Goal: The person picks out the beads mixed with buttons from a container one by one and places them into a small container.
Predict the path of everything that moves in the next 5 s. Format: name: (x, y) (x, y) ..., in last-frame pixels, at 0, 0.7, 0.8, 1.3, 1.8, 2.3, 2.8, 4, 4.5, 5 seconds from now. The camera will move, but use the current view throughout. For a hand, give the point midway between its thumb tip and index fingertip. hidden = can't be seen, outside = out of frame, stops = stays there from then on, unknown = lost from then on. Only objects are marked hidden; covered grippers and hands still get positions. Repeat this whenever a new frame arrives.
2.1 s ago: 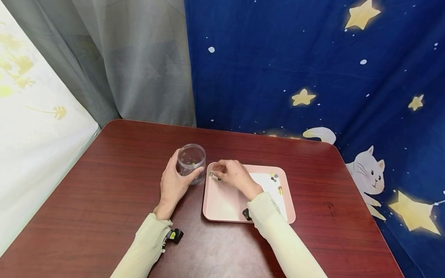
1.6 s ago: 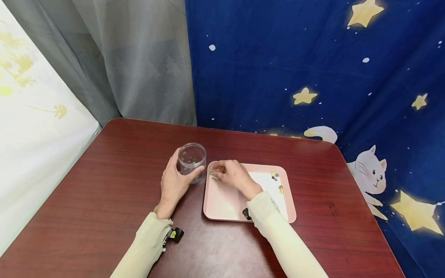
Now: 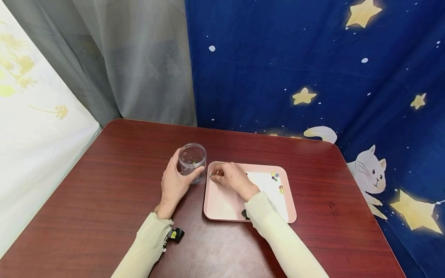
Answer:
gray-blue bead: (211, 175) (212, 174) (212, 175) (214, 171) (216, 168) (217, 163) (218, 161) (216, 158) stops
right hand: (207, 177) (209, 177) (209, 177) (211, 173) (213, 169) (214, 165) (214, 163) (212, 160) stops

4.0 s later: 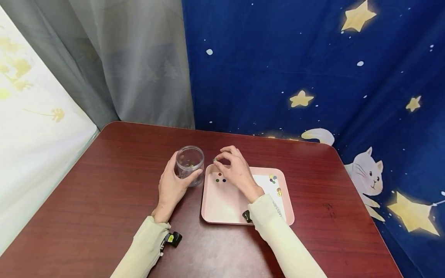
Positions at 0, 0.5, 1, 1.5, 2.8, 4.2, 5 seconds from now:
gray-blue bead: (214, 161) (213, 160) (212, 158) (211, 157) (204, 155) hidden hidden
right hand: (210, 162) (209, 161) (208, 159) (206, 158) (201, 156) stops

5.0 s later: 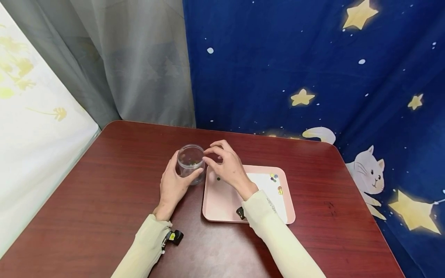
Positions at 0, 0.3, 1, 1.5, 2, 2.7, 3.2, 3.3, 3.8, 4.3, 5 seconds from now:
right hand: (199, 156) (201, 158) (209, 159) (213, 160) (220, 162) (222, 166) (222, 169) (222, 170) (222, 172) (223, 174) (223, 177)

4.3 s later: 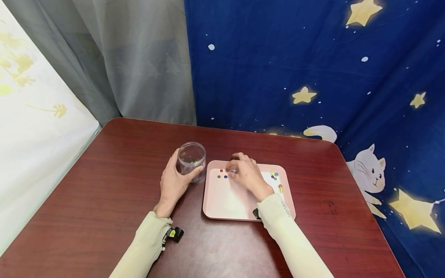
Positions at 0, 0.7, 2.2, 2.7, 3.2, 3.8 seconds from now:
pale peach bead: (227, 171) (228, 172) (226, 169) (226, 166) (225, 164) (225, 161)
right hand: (223, 172) (223, 175) (223, 170) (222, 167) (222, 165) (221, 162)

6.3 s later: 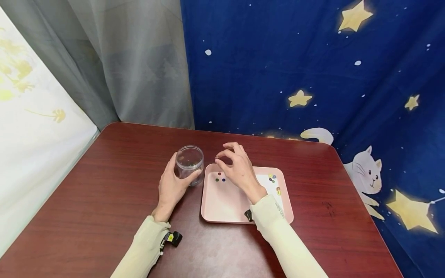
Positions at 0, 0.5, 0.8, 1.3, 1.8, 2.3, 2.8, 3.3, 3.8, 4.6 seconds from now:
pale peach bead: (216, 158) (213, 158) (211, 157) (208, 157) (205, 157) (202, 156) (199, 157) hidden hidden hidden
right hand: (212, 160) (210, 159) (207, 159) (204, 159) (200, 158) stops

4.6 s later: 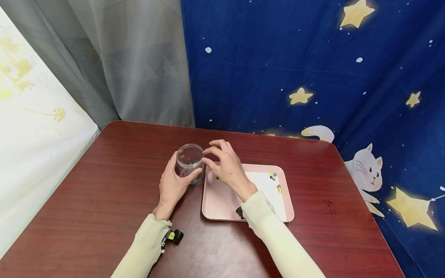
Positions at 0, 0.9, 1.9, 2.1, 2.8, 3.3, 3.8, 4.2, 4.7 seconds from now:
right hand: (198, 157) (212, 158) (227, 159) (230, 160) (244, 164) (251, 166) (258, 168) (263, 169) (268, 173)

